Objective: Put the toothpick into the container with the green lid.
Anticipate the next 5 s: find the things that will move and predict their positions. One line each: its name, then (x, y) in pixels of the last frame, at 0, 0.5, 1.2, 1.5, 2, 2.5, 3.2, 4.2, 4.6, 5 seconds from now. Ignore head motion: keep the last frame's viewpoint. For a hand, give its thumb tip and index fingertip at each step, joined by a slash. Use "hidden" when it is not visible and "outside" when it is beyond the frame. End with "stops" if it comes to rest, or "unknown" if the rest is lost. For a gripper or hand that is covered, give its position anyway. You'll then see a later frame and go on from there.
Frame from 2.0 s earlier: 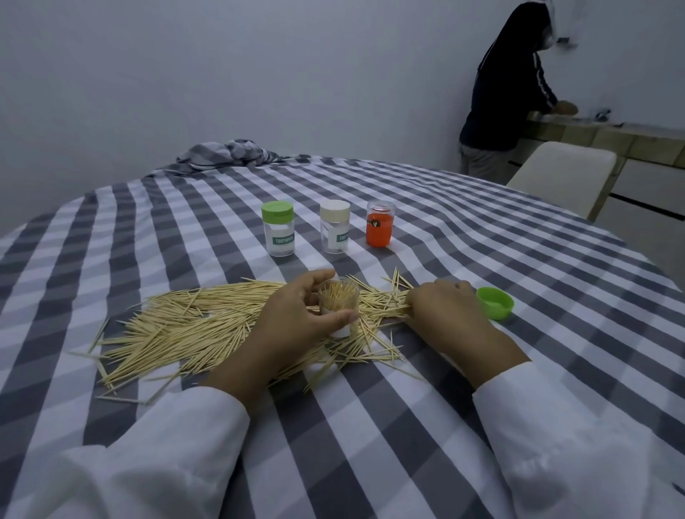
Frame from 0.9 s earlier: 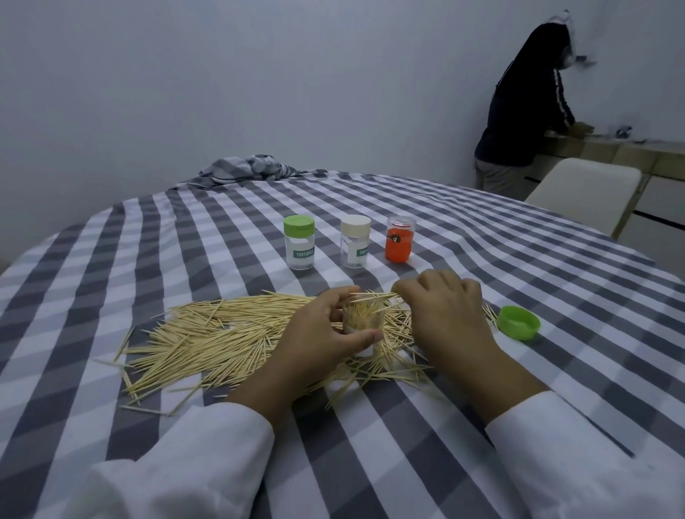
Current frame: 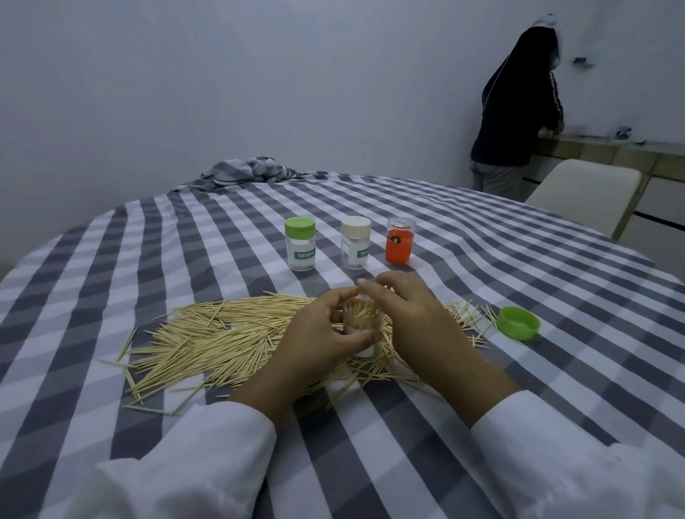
small bunch of toothpicks: hidden hidden hidden hidden hidden hidden hidden (444, 320) (434, 318) (421, 310)
right hand: (388, 309)/(363, 279) (381, 296)/(387, 260) (366, 292)/(356, 286) (372, 292)/(358, 272) (372, 293)/(370, 295) (385, 284)/(366, 285) (374, 297)/(355, 285) (450, 328)/(443, 335) (439, 328)/(440, 319) (424, 317)/(414, 315)

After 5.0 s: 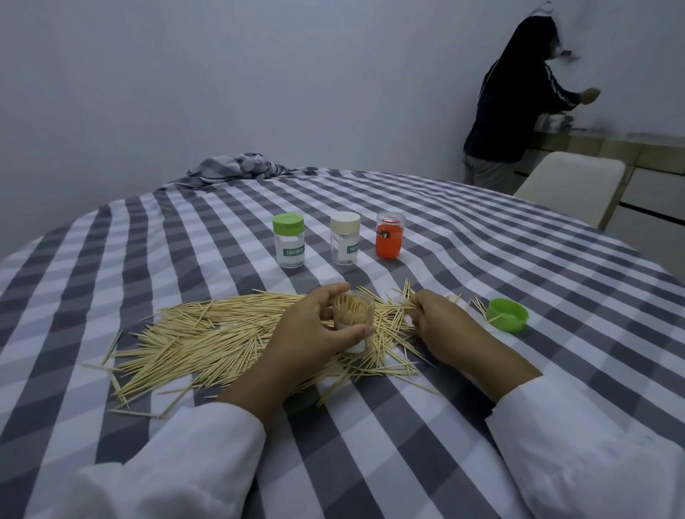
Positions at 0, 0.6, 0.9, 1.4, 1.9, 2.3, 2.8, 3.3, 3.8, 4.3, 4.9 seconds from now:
open clear toothpick container: (353, 322) (354, 322) (355, 323) (355, 322) (351, 321) (349, 320) (341, 316) (331, 312) (332, 312) (330, 311) (350, 320)
small bunch of toothpicks: (411, 304) (404, 282) (425, 258) (360, 303) hidden hidden hidden hidden hidden hidden hidden
small bunch of toothpicks: hidden hidden hidden hidden hidden hidden hidden hidden (368, 328) (382, 326) (401, 277)
left hand: (371, 332)/(350, 279) (371, 330)/(352, 278) (372, 331)/(353, 279) (373, 331)/(355, 279) (368, 328)/(348, 277) (367, 328)/(347, 276) (357, 321)/(337, 275) (350, 313)/(325, 269) (349, 313)/(324, 270) (347, 311)/(322, 269) (367, 325)/(343, 275)
right hand: (414, 310)/(404, 309) (398, 279)/(384, 279) (421, 245)/(404, 248) (381, 270)/(366, 267) (382, 339)/(381, 298) (395, 321)/(381, 300) (367, 351)/(352, 304) (359, 349)/(352, 300) (370, 331)/(367, 321) (396, 319)/(388, 317) (390, 282)/(380, 284)

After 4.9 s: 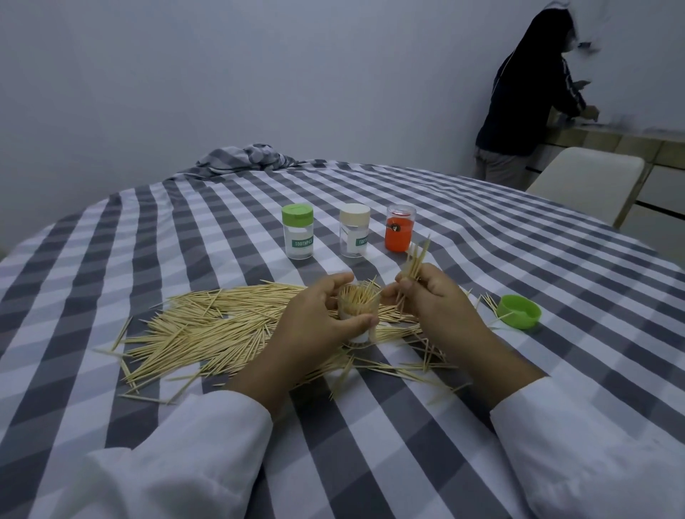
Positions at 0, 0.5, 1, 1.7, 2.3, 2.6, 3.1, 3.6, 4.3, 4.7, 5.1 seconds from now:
small bunch of toothpicks: (412, 271) (369, 295) hidden hidden hidden hidden hidden hidden hidden hidden hidden
small bunch of toothpicks: hidden hidden hidden hidden hidden hidden hidden (412, 324) (413, 320) (405, 317) (419, 287)
right hand: (400, 275)/(390, 277) (384, 268)/(369, 261) (385, 264)/(379, 264) (370, 283)/(363, 264) (426, 342)/(424, 283) (422, 311)/(409, 291) (419, 353)/(417, 307) (409, 330)/(404, 311) (417, 324)/(412, 312) (411, 316)/(407, 308) (425, 291)/(416, 303)

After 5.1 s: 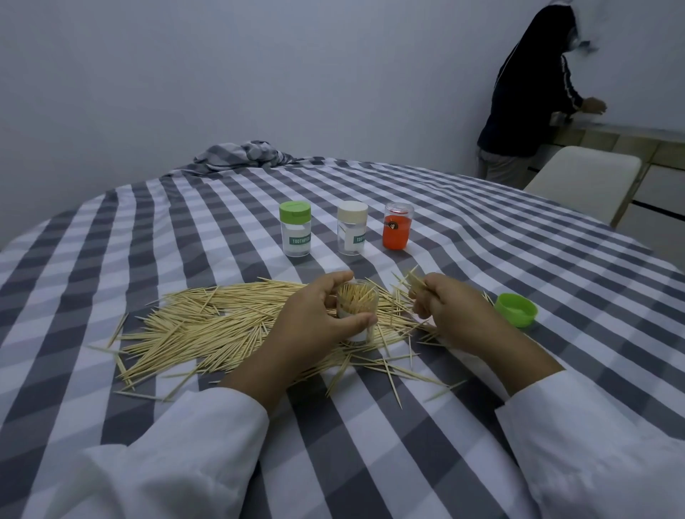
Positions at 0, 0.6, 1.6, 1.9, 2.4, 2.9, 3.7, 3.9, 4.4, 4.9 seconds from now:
small bunch of toothpicks: (416, 285) (413, 269) (359, 294) hidden hidden hidden hidden hidden hidden hidden
right hand: (422, 289)/(413, 301) (405, 260)/(392, 259) (367, 275)/(353, 261) (371, 279)/(376, 264) (381, 268)/(367, 269) (496, 382)/(481, 332) (507, 309)/(503, 307) (491, 300)/(491, 302) (463, 280)/(444, 275) (405, 300)/(401, 302)

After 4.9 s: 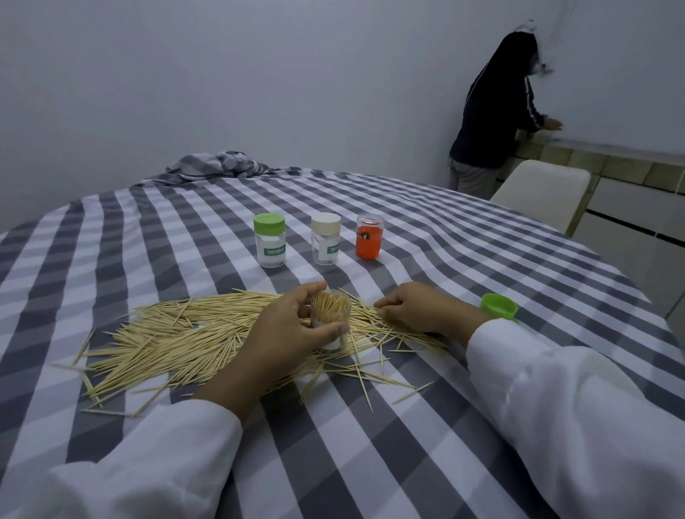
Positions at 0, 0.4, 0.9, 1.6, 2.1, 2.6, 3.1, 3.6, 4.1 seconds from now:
small bunch of toothpicks: hidden hidden hidden (400, 338) (397, 338) (383, 321) (376, 282) (382, 253) (336, 295)
right hand: (377, 307)/(373, 309) (442, 334)/(424, 322) (426, 324)/(407, 315) (393, 359)/(387, 313) (386, 332)/(395, 334) (390, 333)/(389, 325) (368, 288)/(361, 293) (372, 248)/(361, 245) (350, 264)/(339, 259)

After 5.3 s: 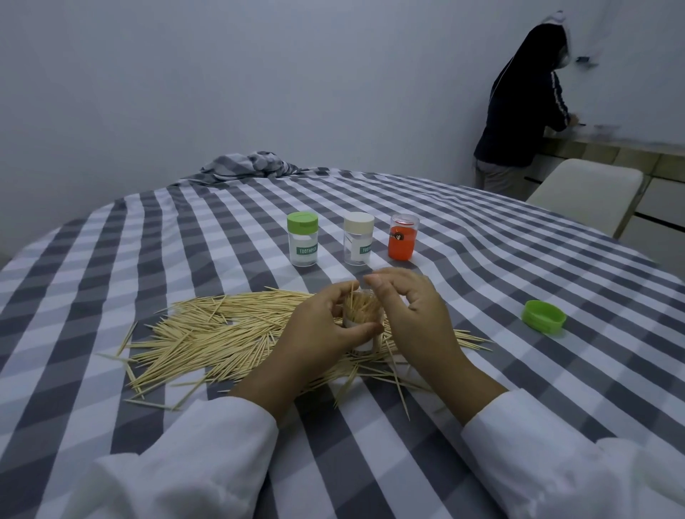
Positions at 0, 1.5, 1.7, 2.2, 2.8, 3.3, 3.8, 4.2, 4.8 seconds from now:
small bunch of toothpicks: (467, 340) (454, 336) (442, 333) (419, 332) (420, 320) (414, 275) (401, 264) (373, 299) hidden
right hand: (377, 273)/(362, 276) (477, 348)/(460, 337) (463, 340)/(444, 343) (410, 344)/(410, 324) (432, 331)/(425, 326) (416, 262)/(406, 258) (409, 250)/(403, 247) (380, 272)/(378, 249) (394, 314)/(374, 273)

